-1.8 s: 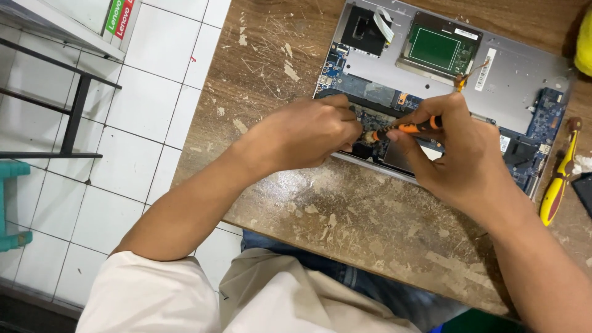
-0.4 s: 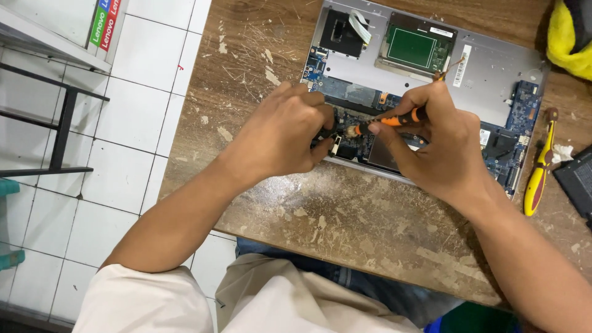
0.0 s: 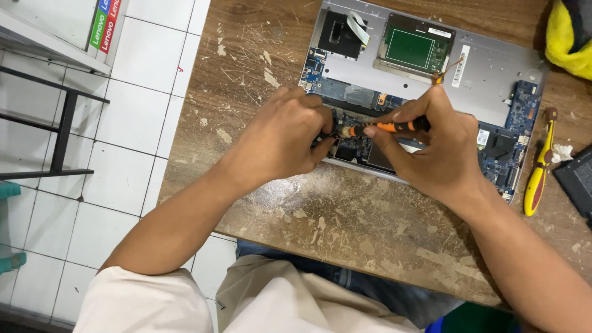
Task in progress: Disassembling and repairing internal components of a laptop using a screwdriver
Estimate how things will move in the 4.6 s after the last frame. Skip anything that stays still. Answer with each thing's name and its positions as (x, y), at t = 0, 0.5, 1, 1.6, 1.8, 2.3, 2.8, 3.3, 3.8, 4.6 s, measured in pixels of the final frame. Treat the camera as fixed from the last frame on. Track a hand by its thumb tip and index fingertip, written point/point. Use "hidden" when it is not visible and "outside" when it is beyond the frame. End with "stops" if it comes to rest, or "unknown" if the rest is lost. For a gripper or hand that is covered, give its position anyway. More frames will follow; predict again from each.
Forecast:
orange and black screwdriver: (385, 128) (386, 127) (398, 125) (397, 123) (396, 122) (396, 125) (397, 125) (397, 127) (388, 131) (389, 129)
black display cable with metal connector: (328, 140) hidden hidden (333, 150) (332, 148) (329, 146) (327, 153) (321, 151) (316, 153) (288, 168)
left hand: (326, 142)/(322, 138) (320, 138)/(315, 145) (318, 133)/(318, 136) (324, 161)/(320, 157) (307, 142)/(326, 147) (316, 163)/(333, 132) (325, 167)/(334, 154) (311, 150)/(343, 147) (301, 152)/(322, 156) (281, 176)/(294, 167)
right hand: (369, 131)/(402, 118) (369, 130)/(402, 119) (381, 126)/(417, 115) (381, 126)/(415, 113) (380, 126)/(414, 115) (381, 125)/(413, 113) (380, 127)/(414, 109) (380, 129)/(413, 111) (373, 136)/(402, 123) (372, 135)/(404, 122)

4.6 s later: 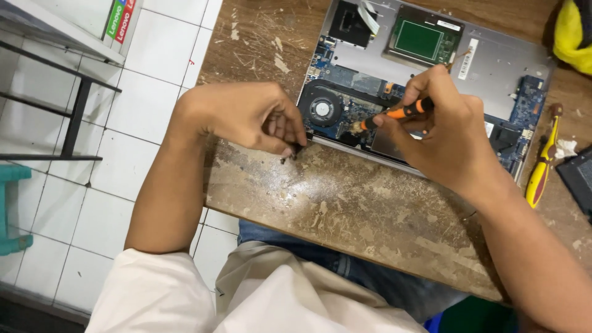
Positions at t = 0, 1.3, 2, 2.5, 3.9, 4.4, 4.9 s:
orange and black screwdriver: (394, 114) (471, 96) (465, 103) hidden hidden hidden hidden
left hand: (286, 157)/(299, 150) (353, 119)/(349, 117) (378, 97)/(374, 98) (442, 108)/(492, 68) (456, 113)/(460, 119) (456, 123)/(458, 120) (457, 117)/(449, 116)
right hand: (378, 121)/(410, 107) (459, 110)/(473, 98) (439, 109)/(475, 103) (441, 100)/(480, 99) (454, 103)/(476, 102) (457, 106)/(478, 102) (449, 99)/(486, 107)

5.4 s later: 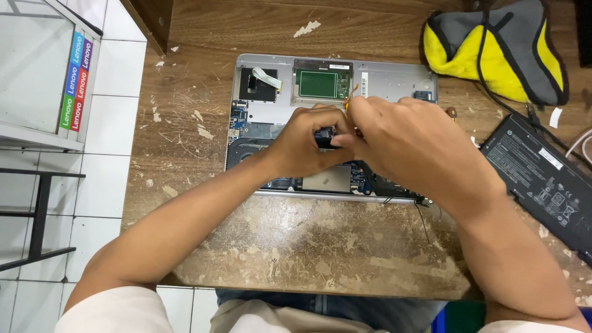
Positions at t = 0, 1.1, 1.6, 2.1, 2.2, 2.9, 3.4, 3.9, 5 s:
orange and black screwdriver: hidden hidden hidden (352, 145) (357, 140) (355, 141) (354, 138) (362, 131) (353, 144)
left hand: (357, 152)/(346, 147) (357, 149)/(349, 147) (359, 150)/(350, 150) (360, 152)/(347, 151) (358, 155)/(353, 147) (360, 149)/(357, 148) (360, 149)/(360, 145) (359, 151)/(352, 149) (358, 151)/(353, 150)
right hand: (342, 132)/(374, 132) (380, 134)/(370, 139) (384, 134)/(373, 141) (365, 143)/(368, 139) (354, 160)/(358, 129) (388, 134)/(380, 140) (364, 151)/(347, 124) (358, 144)/(373, 131) (376, 138)/(357, 132)

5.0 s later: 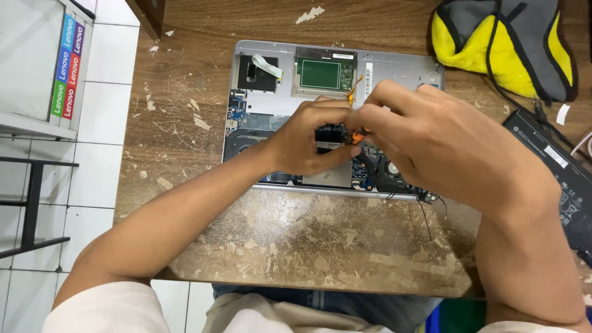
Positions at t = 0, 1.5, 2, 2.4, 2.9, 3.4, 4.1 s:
right hand: (382, 133)/(362, 126) (398, 128)/(378, 139) (394, 130)/(374, 137) (404, 127)/(377, 136) (407, 130)/(373, 135) (368, 139)/(366, 129) (357, 145)/(376, 136)

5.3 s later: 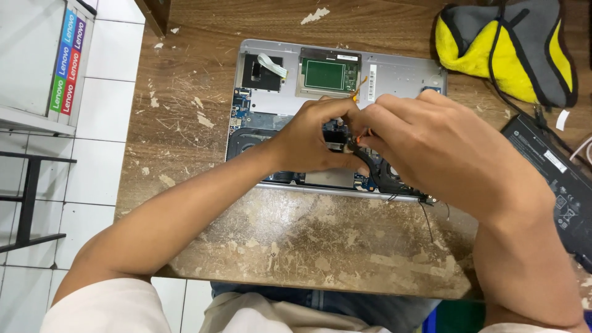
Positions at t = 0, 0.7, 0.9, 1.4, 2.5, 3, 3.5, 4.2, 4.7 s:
orange and black screwdriver: (359, 139) (351, 121) (347, 107) (335, 93) (330, 96) stops
left hand: (368, 172)/(358, 137) (339, 110)/(349, 126) (346, 123)/(352, 115) (335, 109)/(335, 116) (326, 112)/(310, 121) (326, 112)/(322, 123) (327, 112)/(324, 126) (325, 114)/(327, 126) (328, 113)/(321, 126)
right hand: (381, 134)/(373, 136) (360, 125)/(365, 116) (353, 111)/(352, 96) (330, 100)/(336, 72) (326, 106)/(333, 73) stops

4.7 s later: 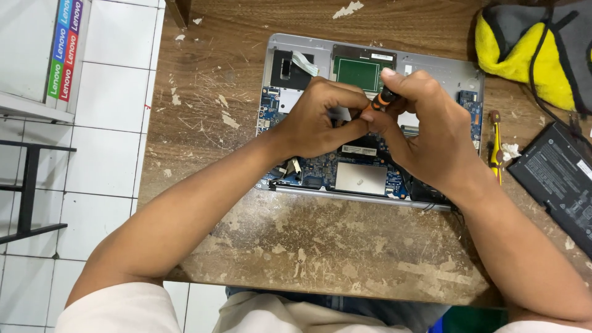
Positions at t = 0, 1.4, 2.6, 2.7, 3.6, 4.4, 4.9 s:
orange and black screwdriver: (378, 103) (371, 103) (363, 101) (363, 102) (374, 100) (366, 96) (364, 96)
left hand: (373, 119)/(365, 134) (348, 114)/(377, 56) (366, 97)/(374, 80) (366, 95)/(377, 81) (380, 105)/(389, 88) (372, 102)/(380, 80) (365, 101)/(376, 84)
right hand: (371, 113)/(387, 80) (354, 111)/(387, 89) (349, 120)/(349, 106) (353, 121)/(348, 107) (346, 129)/(341, 110) (359, 118)/(348, 116) (354, 122)/(343, 118)

